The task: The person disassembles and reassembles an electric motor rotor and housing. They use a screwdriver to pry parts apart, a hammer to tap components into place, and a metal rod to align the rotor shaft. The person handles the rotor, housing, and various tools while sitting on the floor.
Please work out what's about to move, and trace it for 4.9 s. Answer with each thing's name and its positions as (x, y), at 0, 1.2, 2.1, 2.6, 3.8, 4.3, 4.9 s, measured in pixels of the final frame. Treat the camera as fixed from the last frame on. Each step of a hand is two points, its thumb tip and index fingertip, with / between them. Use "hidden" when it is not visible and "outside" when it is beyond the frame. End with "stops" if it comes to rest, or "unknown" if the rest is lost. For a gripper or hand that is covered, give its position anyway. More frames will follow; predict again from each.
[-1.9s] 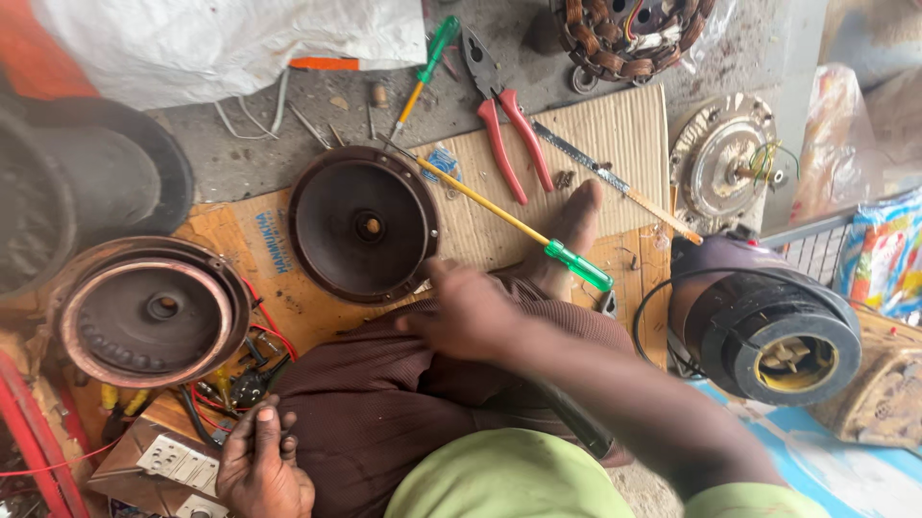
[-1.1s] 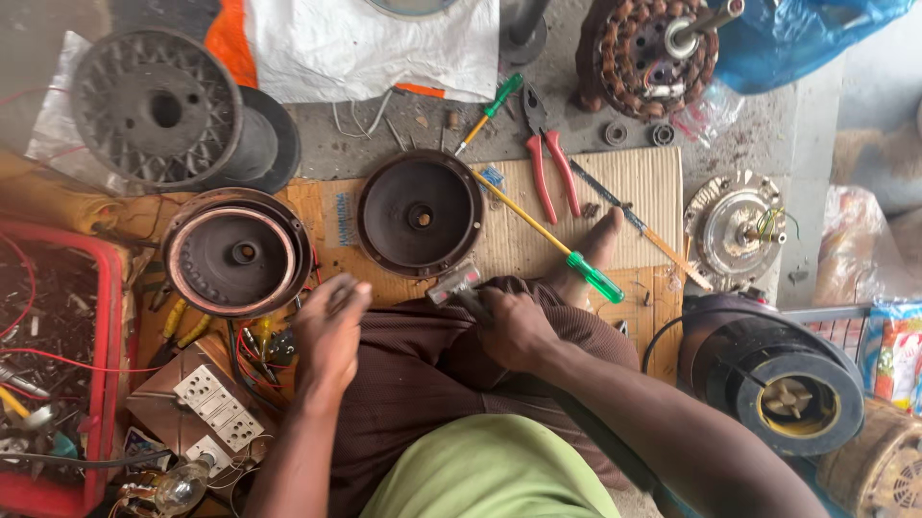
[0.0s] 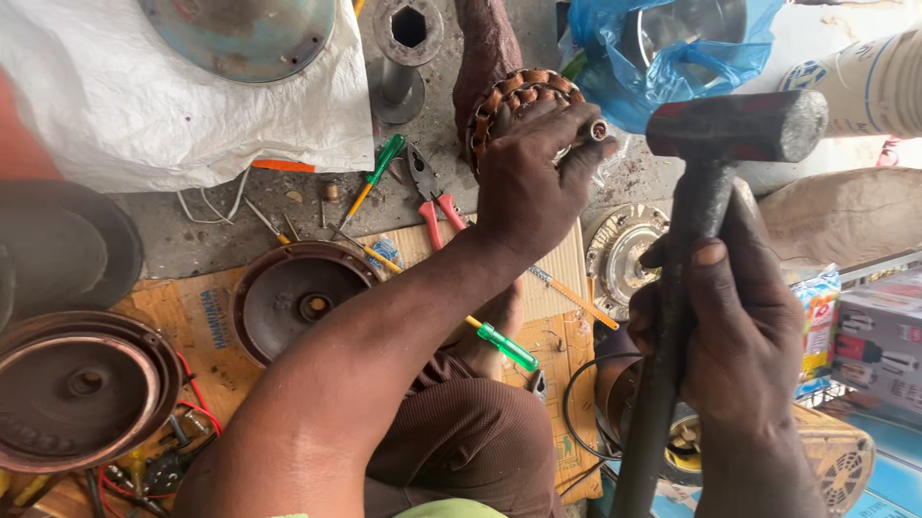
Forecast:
steel hammer: (696, 223) hidden (912, 409) (767, 242) hidden outside (485, 452)
copper-wound rotor with shaft: (527, 122) (539, 114) (537, 122) (545, 112) (545, 122) (538, 113) (622, 201)
left hand: (611, 144)/(589, 111) (585, 141)/(580, 106) (589, 138)/(588, 102) (593, 127)/(591, 85) (603, 142)/(600, 111) (596, 123)/(592, 95) (635, 105)/(615, 108)
right hand: (711, 243)/(714, 177) (820, 256)/(790, 208) (793, 242)/(750, 193) (774, 300)/(708, 285) (804, 277)/(746, 266) (879, 331)/(793, 301) (497, 463)/(494, 434)

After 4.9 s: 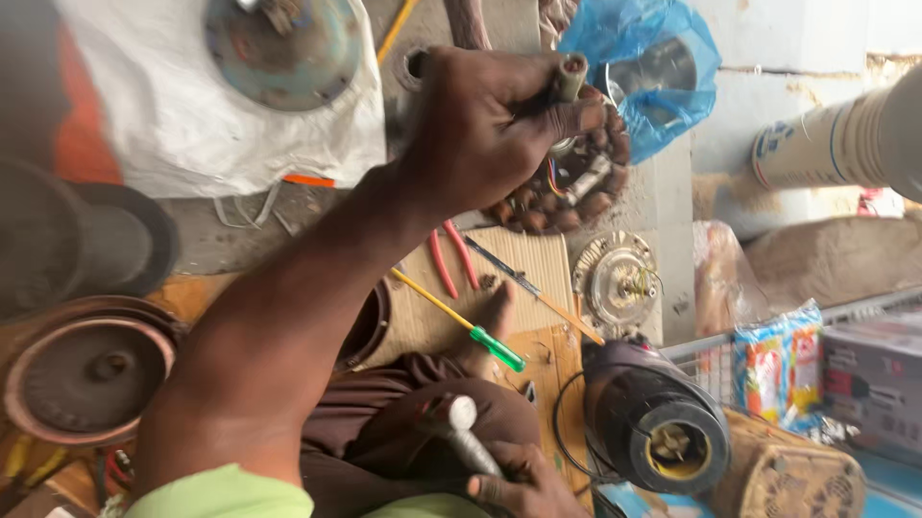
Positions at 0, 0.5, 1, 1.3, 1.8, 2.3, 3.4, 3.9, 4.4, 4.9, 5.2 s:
steel hammer: (475, 453) (469, 400) (454, 411) (427, 436) (427, 429) (429, 422) (423, 439) (421, 439) (427, 427) (402, 498) (402, 498)
copper-wound rotor with shaft: (562, 165) (217, 305) (76, 400) (48, 421) outside outside outside outside outside outside (310, 388)
left hand: (579, 111)/(567, 115) (143, 245)/(176, 243) outside outside outside outside outside unknown
right hand: (486, 464)/(484, 437) (476, 428)/(476, 419) (472, 433)/(465, 400) (464, 443)/(445, 408) (461, 431)/(466, 416) (465, 419)/(472, 406) (458, 438)/(476, 432) (454, 433)/(485, 434) (460, 424)/(479, 418) (424, 393)/(363, 353) (393, 362)/(329, 351)

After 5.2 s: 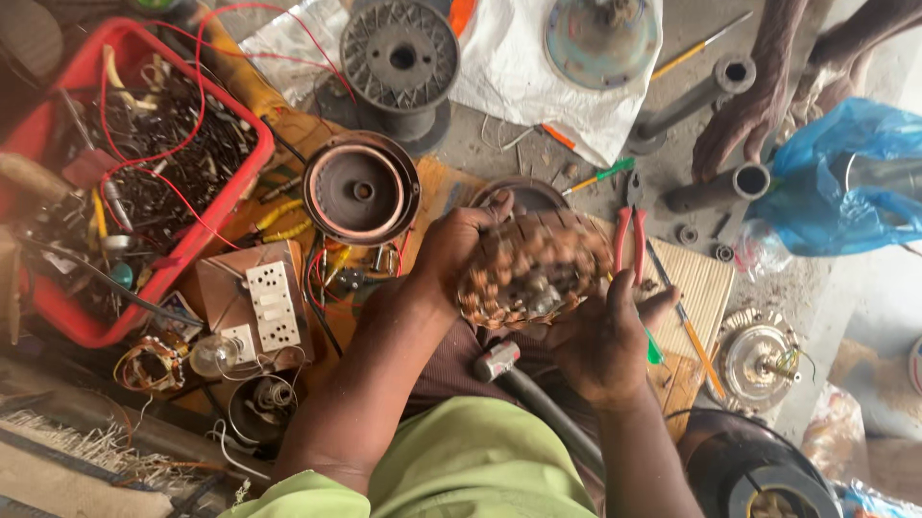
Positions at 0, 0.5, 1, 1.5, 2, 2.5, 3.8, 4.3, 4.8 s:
copper-wound rotor with shaft: (534, 269) (523, 262) (514, 262) (518, 265) (518, 268) (523, 265) (563, 281) (595, 307) (610, 320)
left hand: (496, 197)/(510, 206) (473, 211)/(500, 210) (495, 232)/(522, 234) (503, 244)/(531, 247) (502, 248)/(532, 251) (496, 244)/(527, 246) (531, 182)/(541, 210) (522, 221)/(518, 200) (475, 244)/(466, 250)
right hand: (627, 273)/(560, 251) (616, 267)/(549, 245) (614, 242)/(548, 244) (614, 239)/(546, 254) (611, 243)/(546, 259) (619, 247)/(556, 248) (661, 299)/(580, 239) (665, 314)/(614, 276) (662, 315)/(632, 288)

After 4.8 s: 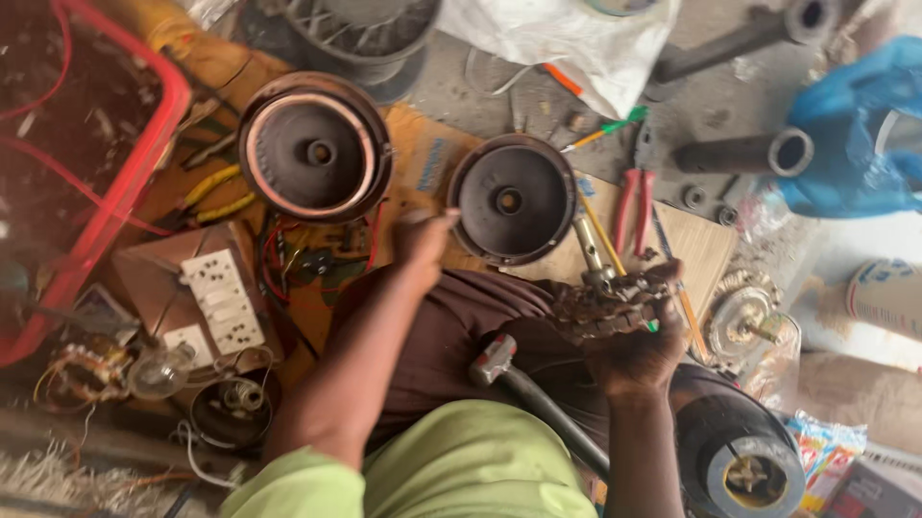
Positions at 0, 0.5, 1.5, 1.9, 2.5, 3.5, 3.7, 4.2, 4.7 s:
copper-wound rotor with shaft: (612, 302) (590, 307) (592, 323) (593, 325) (592, 324) (593, 329) (586, 316) (551, 319) (537, 298)
left hand: (457, 204)/(446, 210) (420, 180)/(395, 173) (365, 210)/(302, 89) (358, 212)/(307, 93) (347, 209)/(303, 93) (358, 204)/(309, 98) (410, 210)/(389, 183) (533, 276)/(552, 256) (527, 279)/(520, 267)
right hand: (674, 305)/(637, 264) (652, 303)/(609, 269) (658, 333)/(616, 293) (656, 335)/(616, 296) (659, 333)/(615, 296) (660, 334)/(621, 285) (649, 334)/(636, 274) (596, 380)/(618, 233) (583, 282)/(585, 256)

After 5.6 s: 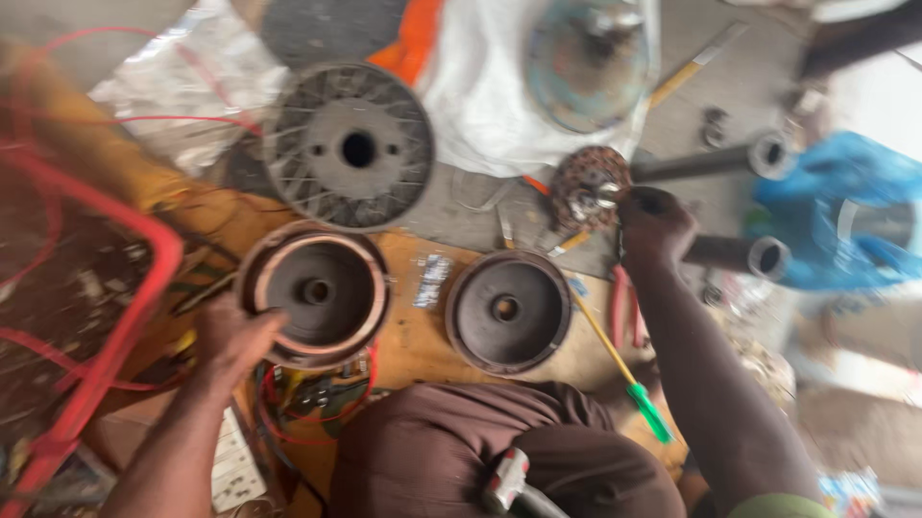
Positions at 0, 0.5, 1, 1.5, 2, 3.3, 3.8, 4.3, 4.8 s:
steel hammer: (524, 496) (524, 496) (524, 496) (603, 482) (579, 408) (576, 510) outside stops
brown motor housing with copper ring: (314, 292) (390, 332) (465, 326) (467, 321) (483, 344) (467, 324) (451, 325) (449, 344) (441, 329)
dark brown motor cover: (507, 311) (507, 311) (507, 311) (507, 311) (507, 311) (507, 311) (507, 311) (566, 286) (357, 145)
left hand: (288, 306)/(268, 286) (353, 354)/(346, 333) (448, 360)/(439, 338) (455, 351)/(445, 333) (465, 368)/(457, 337) (451, 351)/(442, 329) (421, 359)/(427, 328) (419, 384)/(433, 358) (438, 365)/(423, 334)
right hand: (627, 185)/(634, 179) (515, 320)/(485, 298) (538, 470)/(532, 430) (591, 443)/(581, 416) (554, 340)/(559, 322) (575, 495)/(570, 461) (575, 350)/(579, 365) (599, 295)/(629, 262) (415, 175)/(441, 163)

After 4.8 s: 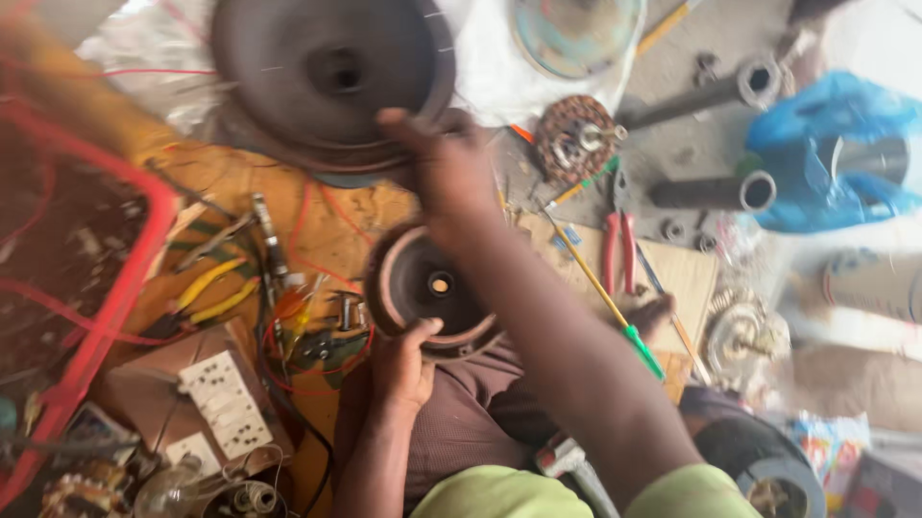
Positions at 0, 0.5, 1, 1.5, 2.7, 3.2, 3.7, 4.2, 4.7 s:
copper-wound rotor with shaft: (576, 138) (576, 138) (577, 146) (509, 251) (475, 257) (473, 258) (466, 256) (464, 259) (441, 241)
brown motor housing with copper ring: (435, 285) (444, 294) (463, 265) (467, 255) (474, 256) (472, 256) (467, 254) (462, 256) (439, 237)
dark brown motor cover: (336, 69) (357, 163) stops
left hand: (434, 321)/(418, 293) (441, 327)/(434, 311) (460, 293)/(440, 270) (475, 313)/(453, 273) (464, 298)/(447, 270) (456, 294)/(436, 268) (463, 281)/(449, 263) (444, 240)/(422, 219) (422, 224)/(393, 216)
right hand: (400, 117)/(427, 108) (595, 162)/(605, 146) (605, 136)/(616, 118) (573, 211)/(569, 203) (502, 261)/(505, 245) (493, 264)/(499, 250) (483, 264)/(483, 237) (488, 257)/(497, 241) (465, 243)/(484, 226)

